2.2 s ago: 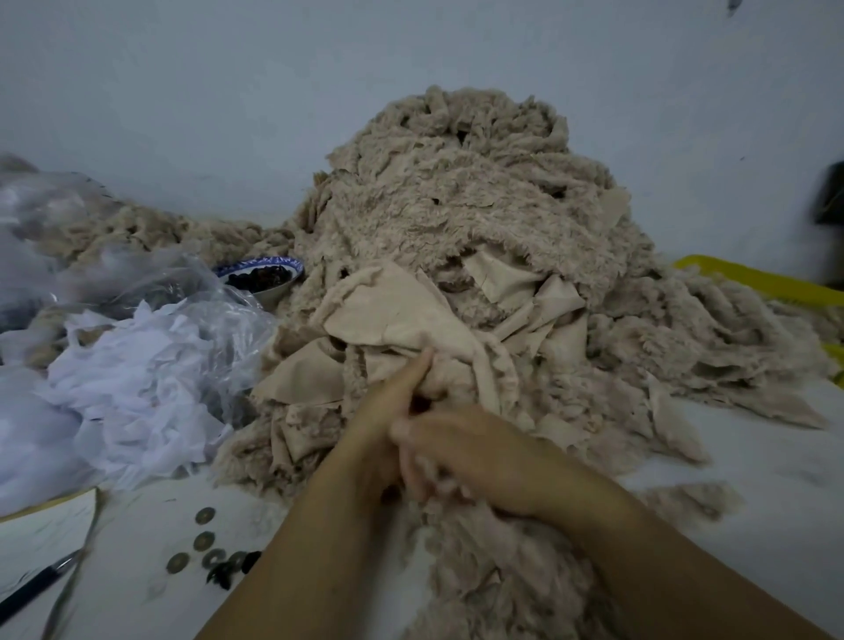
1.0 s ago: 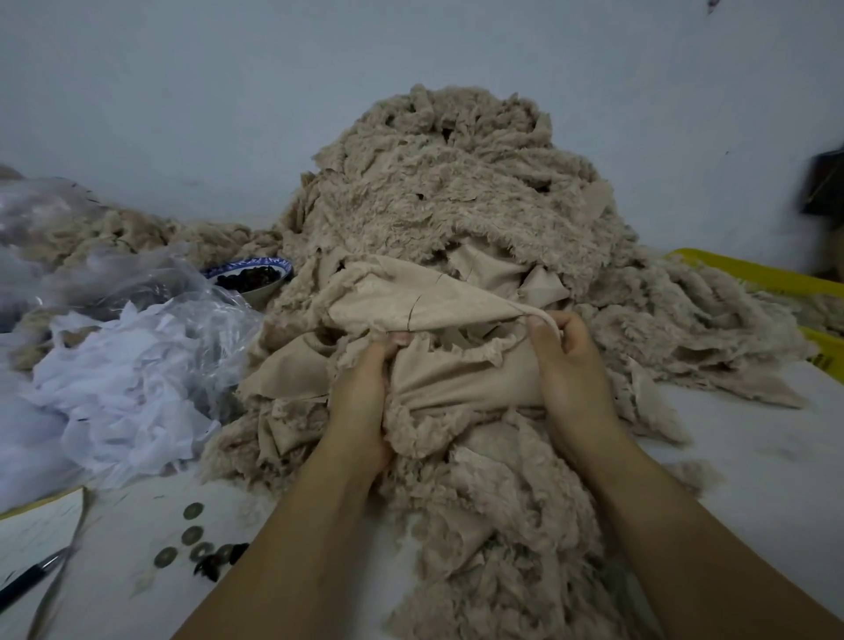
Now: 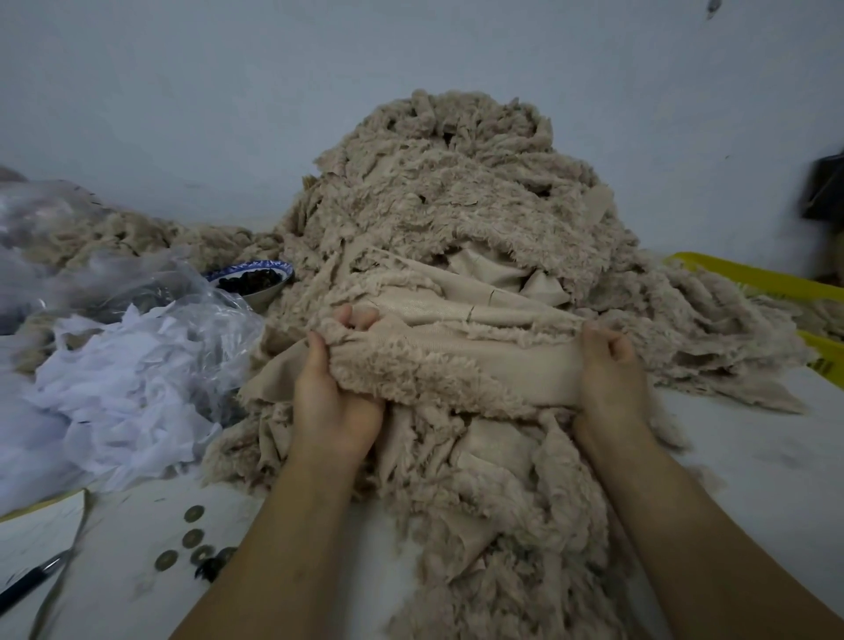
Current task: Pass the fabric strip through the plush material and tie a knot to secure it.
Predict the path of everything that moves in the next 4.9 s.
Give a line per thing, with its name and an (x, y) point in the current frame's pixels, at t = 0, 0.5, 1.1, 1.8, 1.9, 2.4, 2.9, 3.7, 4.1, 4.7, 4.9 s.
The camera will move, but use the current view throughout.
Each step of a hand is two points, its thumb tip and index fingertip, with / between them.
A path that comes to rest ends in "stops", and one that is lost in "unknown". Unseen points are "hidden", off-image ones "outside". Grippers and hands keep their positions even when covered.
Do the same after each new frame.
beige plush fabric sheet: (455, 359) (435, 351) (435, 339) (442, 333) (443, 333) (433, 344) (428, 345) (437, 352) (441, 356) (471, 349) (474, 347)
left hand: (315, 332)/(353, 310) (431, 379)/(437, 320) (350, 314)/(372, 303) (436, 340)/(450, 327) (418, 332)/(443, 323) (469, 359)/(468, 416) (329, 328)/(353, 336) (487, 358)/(481, 335) (397, 333)/(429, 334) (363, 302)/(413, 331) (465, 336)/(481, 379)
right hand: (590, 318)/(578, 342) (514, 331)/(520, 303) (513, 334)/(514, 362) (554, 325)/(544, 325) (551, 339)/(545, 328) (477, 347)/(468, 354) (519, 334)/(523, 357) (491, 343)/(501, 377) (476, 354)/(491, 397) (539, 321)/(529, 344) (522, 322)/(513, 340)

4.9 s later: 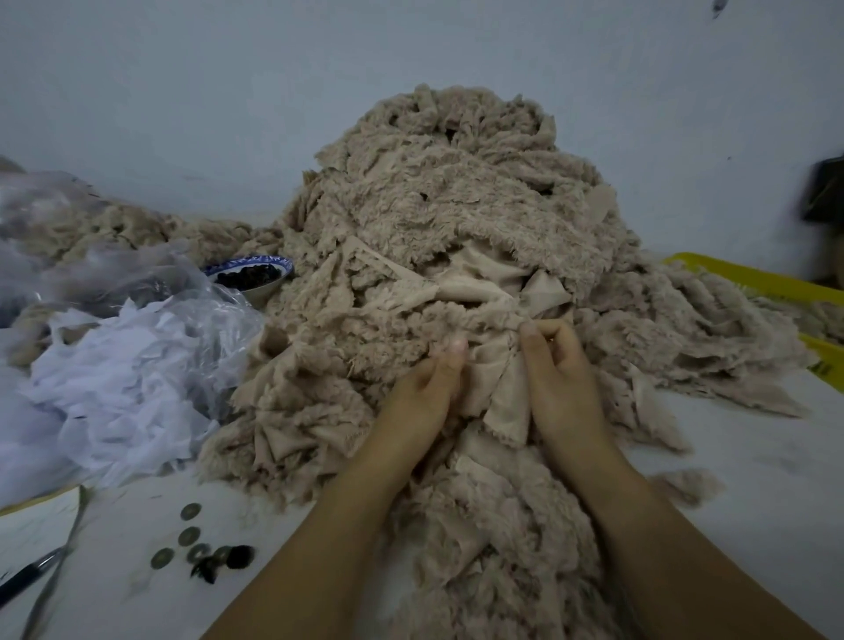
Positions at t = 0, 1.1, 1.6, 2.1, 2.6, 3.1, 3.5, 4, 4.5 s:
beige plush fabric sheet: (475, 346) (443, 353) (446, 349) (446, 346) (426, 345) (447, 351) (440, 353) (452, 377) (458, 384)
left hand: (466, 335)/(481, 378) (390, 328)/(439, 322) (336, 328)/(353, 333) (358, 316)/(394, 306) (334, 321)/(397, 306) (328, 323)/(387, 309) (327, 304)/(413, 309) (397, 321)/(424, 330) (388, 322)/(410, 340)
right hand: (523, 321)/(514, 339) (517, 327)/(496, 337) (555, 317)/(561, 364) (570, 308)/(528, 346) (483, 355)/(482, 354) (529, 309)/(505, 338) (528, 318)/(523, 365) (533, 328)/(520, 374) (537, 319)/(538, 375)

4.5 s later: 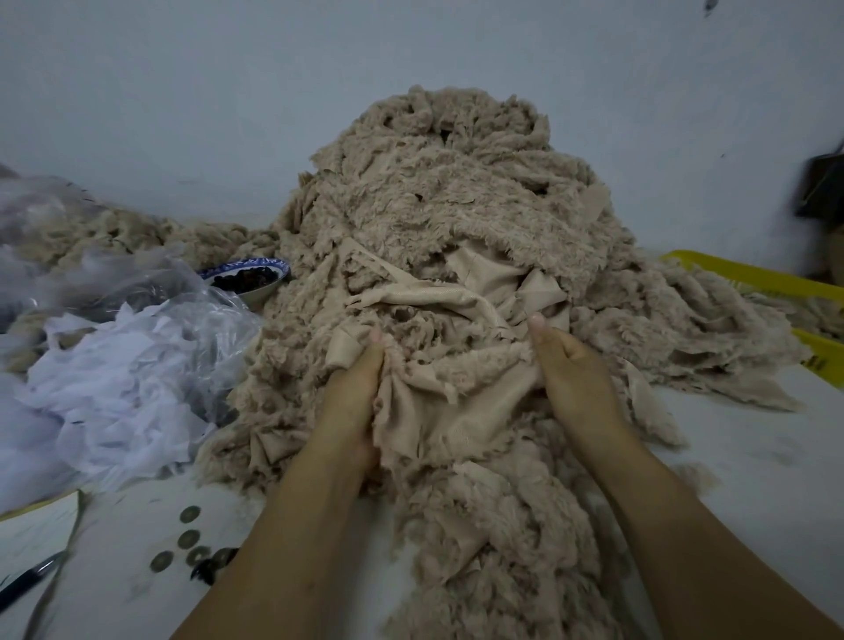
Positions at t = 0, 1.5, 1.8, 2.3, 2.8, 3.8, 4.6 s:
beige plush fabric sheet: (455, 383) (435, 371) (447, 366) (441, 355) (448, 339) (471, 352) (487, 346)
left hand: (385, 322)/(407, 339) (403, 310)/(438, 317) (440, 331)/(457, 329) (379, 309)/(405, 296) (316, 324)/(335, 311) (456, 368)/(472, 366) (490, 350)/(494, 376)
right hand: (532, 317)/(534, 373) (531, 357)/(554, 384) (491, 331)/(485, 315) (471, 352)/(466, 370) (589, 323)/(579, 334) (515, 316)/(503, 313) (525, 309)/(519, 306)

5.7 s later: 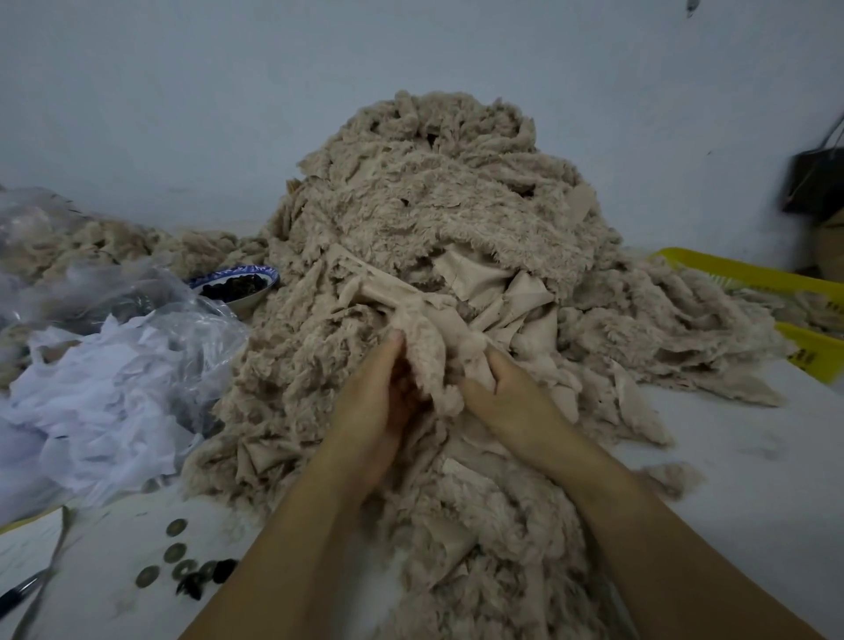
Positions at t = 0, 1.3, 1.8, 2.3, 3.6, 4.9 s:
beige plush fabric sheet: (442, 354) (459, 356) (449, 349) (448, 357) (468, 372) (449, 370)
left hand: (404, 331)/(437, 330) (384, 325)/(438, 337) (469, 373)/(477, 378) (492, 403)/(466, 427) (480, 378)/(462, 406) (366, 329)/(364, 367)
right hand: (444, 369)/(444, 348) (480, 333)/(462, 335) (521, 316)/(471, 332) (566, 329)/(503, 332) (553, 324)/(514, 344) (511, 327)/(508, 326)

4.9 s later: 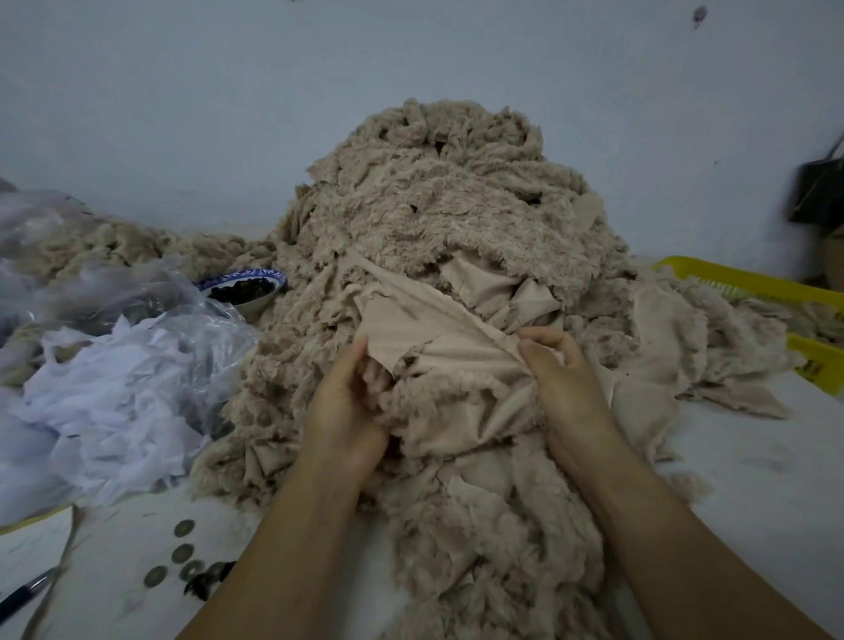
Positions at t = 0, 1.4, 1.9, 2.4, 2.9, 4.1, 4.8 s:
beige plush fabric sheet: (455, 376) (467, 369) (443, 371) (434, 377) (460, 362) (458, 370) (437, 372)
left hand: (374, 334)/(372, 372) (372, 358)/(361, 337) (389, 335)/(420, 345) (377, 323)/(420, 321) (455, 366)/(422, 413) (428, 353)/(431, 339) (400, 335)/(427, 338)
right hand: (518, 334)/(515, 333) (529, 331)/(503, 331) (500, 368)/(494, 376) (499, 349)/(484, 371) (540, 331)/(531, 342) (509, 335)/(488, 348) (475, 352)/(505, 394)

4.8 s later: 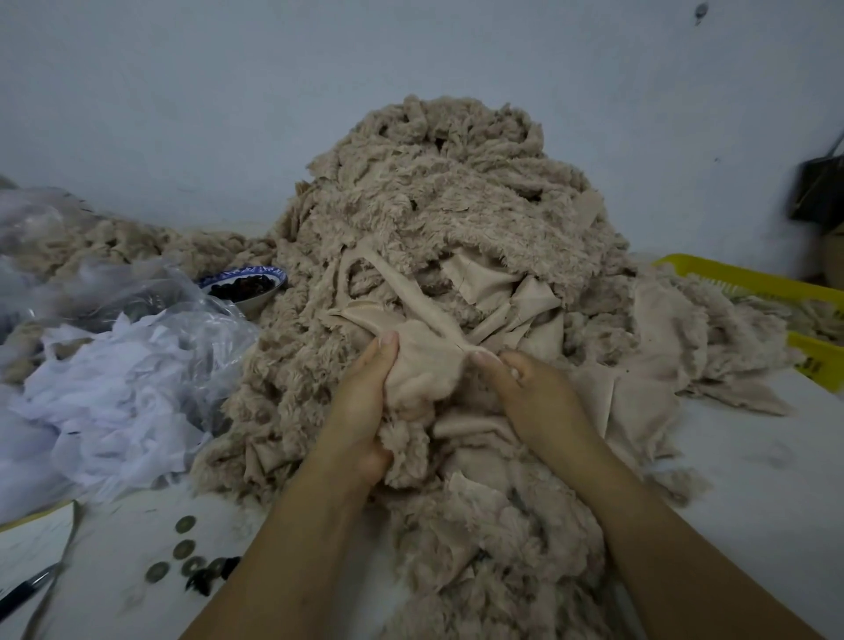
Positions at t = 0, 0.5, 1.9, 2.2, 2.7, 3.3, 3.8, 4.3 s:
beige plush fabric sheet: (438, 369) (463, 375) (484, 373) (481, 370) (454, 384) (483, 372) (461, 369) (464, 368)
left hand: (401, 332)/(427, 335) (432, 359)/(427, 413) (416, 353)/(416, 388) (372, 334)/(372, 382) (426, 346)/(437, 365) (410, 354)/(406, 392) (334, 355)/(354, 351) (514, 406)/(519, 407)
right hand: (475, 349)/(506, 391) (527, 333)/(509, 334) (586, 320)/(567, 317) (614, 310)/(597, 320) (426, 390)/(425, 406) (593, 318)/(606, 340) (591, 318)/(604, 342) (528, 324)/(529, 343)

